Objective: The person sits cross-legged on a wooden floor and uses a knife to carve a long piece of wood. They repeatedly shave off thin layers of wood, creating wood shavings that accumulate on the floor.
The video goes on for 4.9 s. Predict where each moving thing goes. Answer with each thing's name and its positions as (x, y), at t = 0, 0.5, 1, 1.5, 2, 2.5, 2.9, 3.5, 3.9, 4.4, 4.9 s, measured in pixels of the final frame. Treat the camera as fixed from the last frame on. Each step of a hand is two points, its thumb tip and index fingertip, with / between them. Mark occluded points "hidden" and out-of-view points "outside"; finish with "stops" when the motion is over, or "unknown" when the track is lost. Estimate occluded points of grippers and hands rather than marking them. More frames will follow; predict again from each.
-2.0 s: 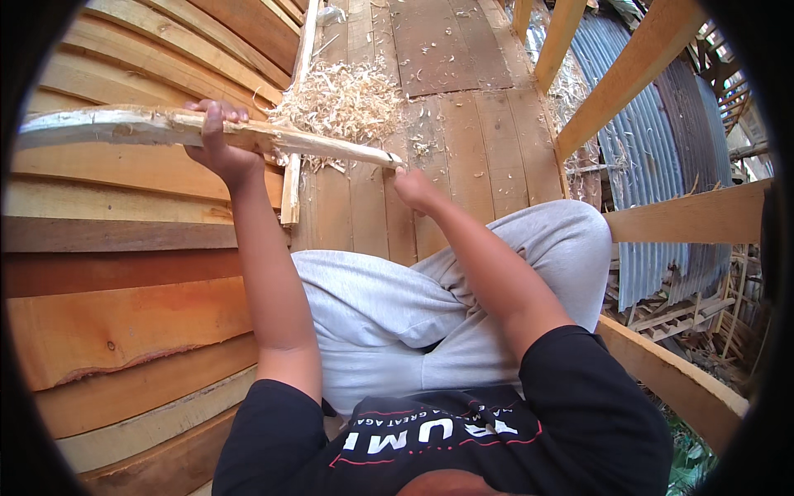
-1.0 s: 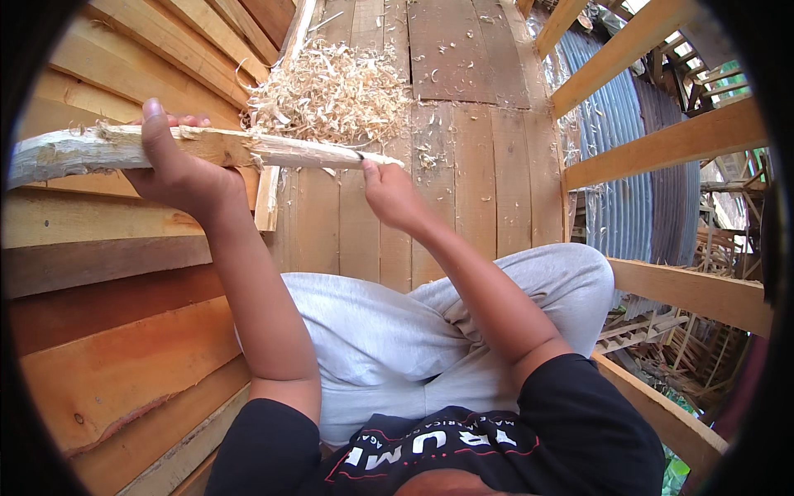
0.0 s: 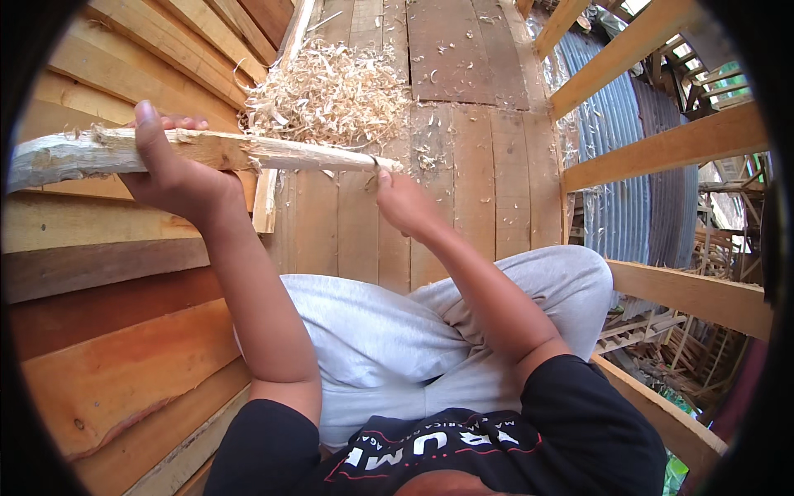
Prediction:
long tapered piece of wood: (217, 150) (217, 141) (222, 137) (219, 144) (215, 146) (225, 149) (230, 157) (226, 169) (229, 165) (242, 168) (203, 185)
carving knife: (377, 165) (377, 157) (374, 146) (378, 160) (385, 161) (388, 161) (388, 159) (385, 165) (386, 161) (400, 169) (447, 143)
left hand: (145, 107)/(154, 114) (151, 99)/(151, 114) (155, 87)/(149, 103) (150, 100)/(146, 112) (151, 102)/(137, 113) (159, 109)/(131, 110) (160, 111)/(156, 123) (162, 121)/(149, 132) (167, 114)/(147, 122) (187, 110)/(165, 114) (136, 146)/(124, 152)
right hand: (381, 166)/(385, 196) (381, 166)/(385, 195) (388, 165)/(395, 194) (390, 170)/(397, 200) (399, 176)/(411, 204) (397, 172)/(410, 199) (398, 171)/(412, 198) (401, 177)/(414, 204) (398, 169)/(409, 195) (413, 182)/(420, 196) (460, 163)/(468, 156)

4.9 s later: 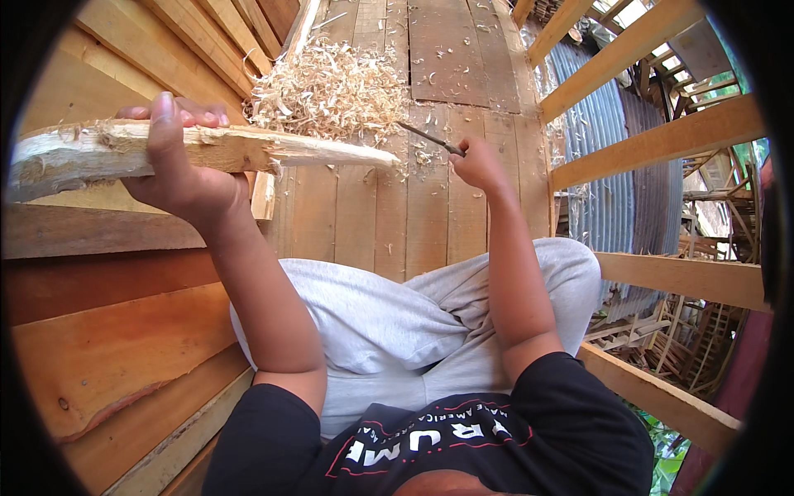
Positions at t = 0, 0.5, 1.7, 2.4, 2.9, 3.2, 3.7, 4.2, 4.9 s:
long tapered piece of wood: (230, 149) (197, 173) (183, 186) (175, 192) (171, 197) (187, 176) (214, 149) (243, 131) (247, 136)
carving knife: (440, 143) (472, 143) (440, 151) (445, 196) (441, 151) (394, 135) (355, 161) (364, 161) (356, 159)
left hand: (171, 102)/(155, 108) (128, 140)/(113, 140) (102, 154)/(98, 159) (94, 163)/(92, 168) (89, 172)/(86, 171) (127, 141)/(112, 143) (173, 108)/(154, 78) (222, 92)/(196, 64) (215, 90)/(203, 94)
right hand: (452, 162)/(460, 156) (469, 160)/(476, 149) (456, 180)/(455, 166) (467, 185)/(463, 175) (441, 161)/(443, 154) (410, 155)/(414, 159) (369, 175)/(372, 177) (366, 176)/(366, 194) (363, 169)/(366, 185)

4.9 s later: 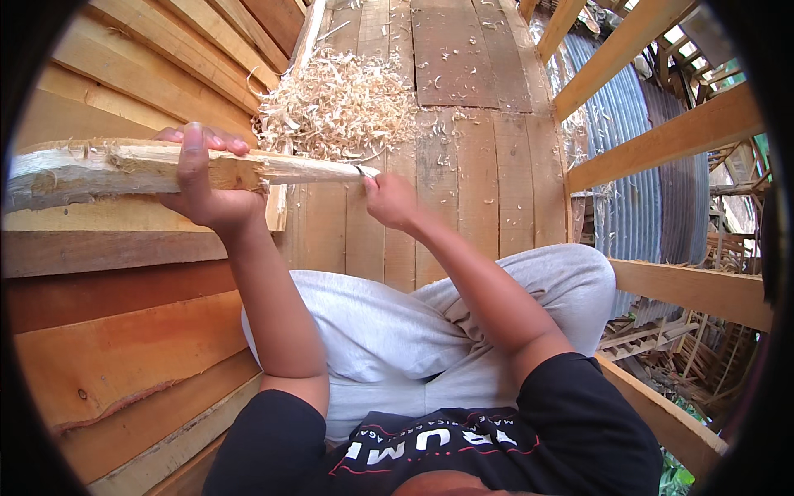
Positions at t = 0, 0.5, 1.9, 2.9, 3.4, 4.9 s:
long tapered piece of wood: (230, 170) (230, 170) (200, 178) (217, 165) (224, 171) (227, 186)
carving knife: (361, 171) (355, 161) (335, 176) (365, 170) stops
left hand: (194, 133)/(187, 136) (189, 125)/(195, 142) (157, 146)/(170, 153) (185, 124)/(180, 140) (196, 128)/(186, 134) (194, 170)/(182, 145)
right hand: (367, 181)/(373, 196) (366, 177)/(374, 198) (357, 187)/(368, 201) (379, 184)/(393, 203) (382, 192)/(400, 214) (368, 183)/(383, 191)

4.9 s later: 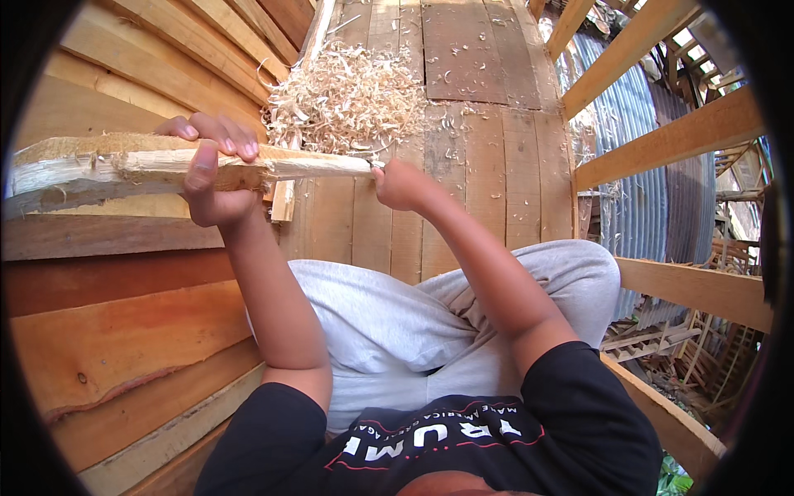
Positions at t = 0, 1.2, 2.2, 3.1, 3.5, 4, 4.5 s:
long tapered piece of wood: (236, 170) (233, 170) (235, 168) (232, 172) (234, 174) (237, 166) (217, 180)
carving knife: (372, 166) (381, 167) (382, 166) (385, 174) (385, 175) (393, 177) (394, 178)
left hand: (203, 153)/(192, 129) (204, 160)/(187, 131) (204, 153)/(196, 127) (205, 157)/(195, 129) (208, 157)/(195, 129) (212, 152)/(195, 126) (192, 165)/(178, 140)
right hand: (375, 175)/(390, 183) (384, 175)/(401, 190) (388, 178)/(402, 190) (389, 181)/(407, 195) (395, 188)/(405, 194) (394, 185)/(410, 196) (395, 184)/(412, 198)

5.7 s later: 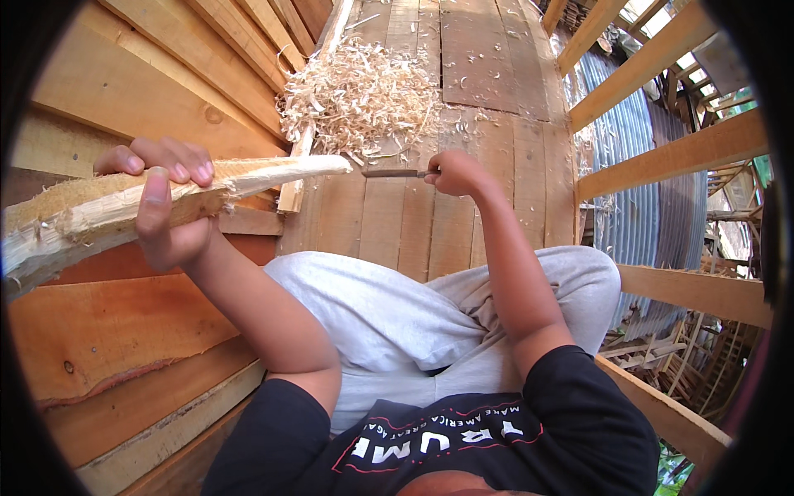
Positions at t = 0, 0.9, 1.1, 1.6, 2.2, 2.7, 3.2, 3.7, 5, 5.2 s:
long tapered piece of wood: (196, 198) (193, 190) (198, 187) (209, 179) (295, 113) (328, 50) (273, 44) (216, 123) (235, 135) (238, 143)
carving knife: (403, 174) (431, 170) (434, 160) (449, 179) (444, 160) (431, 151) (429, 83) (444, 132) (419, 127) (416, 137)
left hand: (155, 186)/(133, 158) (165, 174)/(146, 146) (168, 166)/(148, 142) (233, 144)/(200, 126) (382, 128)/(347, 112) (404, 88)/(363, 67) (303, 82)/(280, 45) (206, 131)/(247, 93) (266, 121)/(264, 92) (269, 133)/(268, 96)
right hand: (430, 180)/(434, 177) (456, 172)/(457, 161) (456, 168)/(460, 156) (470, 177)/(475, 167) (453, 171)/(463, 183) (439, 161)/(434, 182) (442, 108)/(437, 131) (447, 135)/(441, 154) (424, 161)/(432, 158) (421, 163)/(432, 160)

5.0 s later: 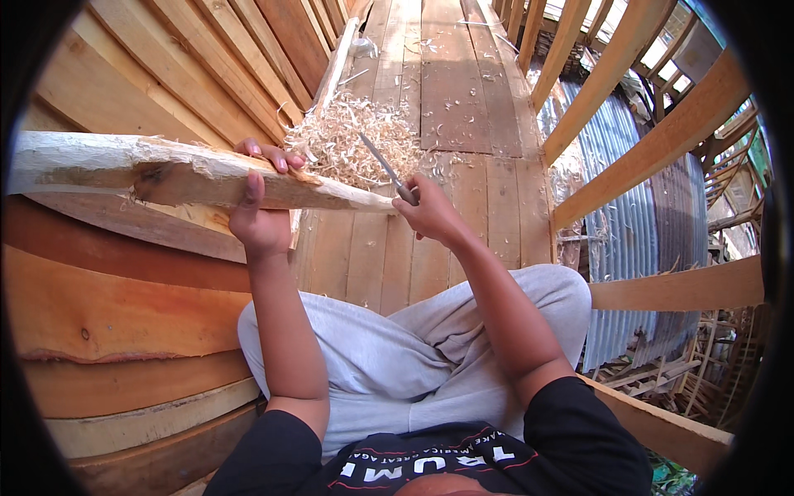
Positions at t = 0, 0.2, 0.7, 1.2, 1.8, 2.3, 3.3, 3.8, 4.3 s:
long tapered piece of wood: (236, 180) (238, 185) (241, 188) (235, 182) (310, 85) (297, 66) (228, 164) (228, 178) (245, 168)
carving knife: (392, 174) (391, 183) (391, 190) (400, 175) (418, 186) (435, 189) (401, 197) (396, 179) (383, 190)
left hand: (255, 171)/(257, 149) (258, 180)/(259, 152) (267, 189)/(272, 162) (275, 188)/(273, 160) (357, 98)/(350, 96) (340, 73)/(342, 80) (269, 148)/(269, 146) (253, 175)/(261, 156) (264, 178)/(272, 156)
right hand: (396, 202)/(405, 200) (396, 205)/(407, 202) (397, 210)/(407, 210) (412, 188)/(412, 197) (425, 203)/(424, 207) (435, 207)/(436, 209) (409, 212)/(413, 210) (401, 200)/(409, 203) (392, 208)/(397, 208)

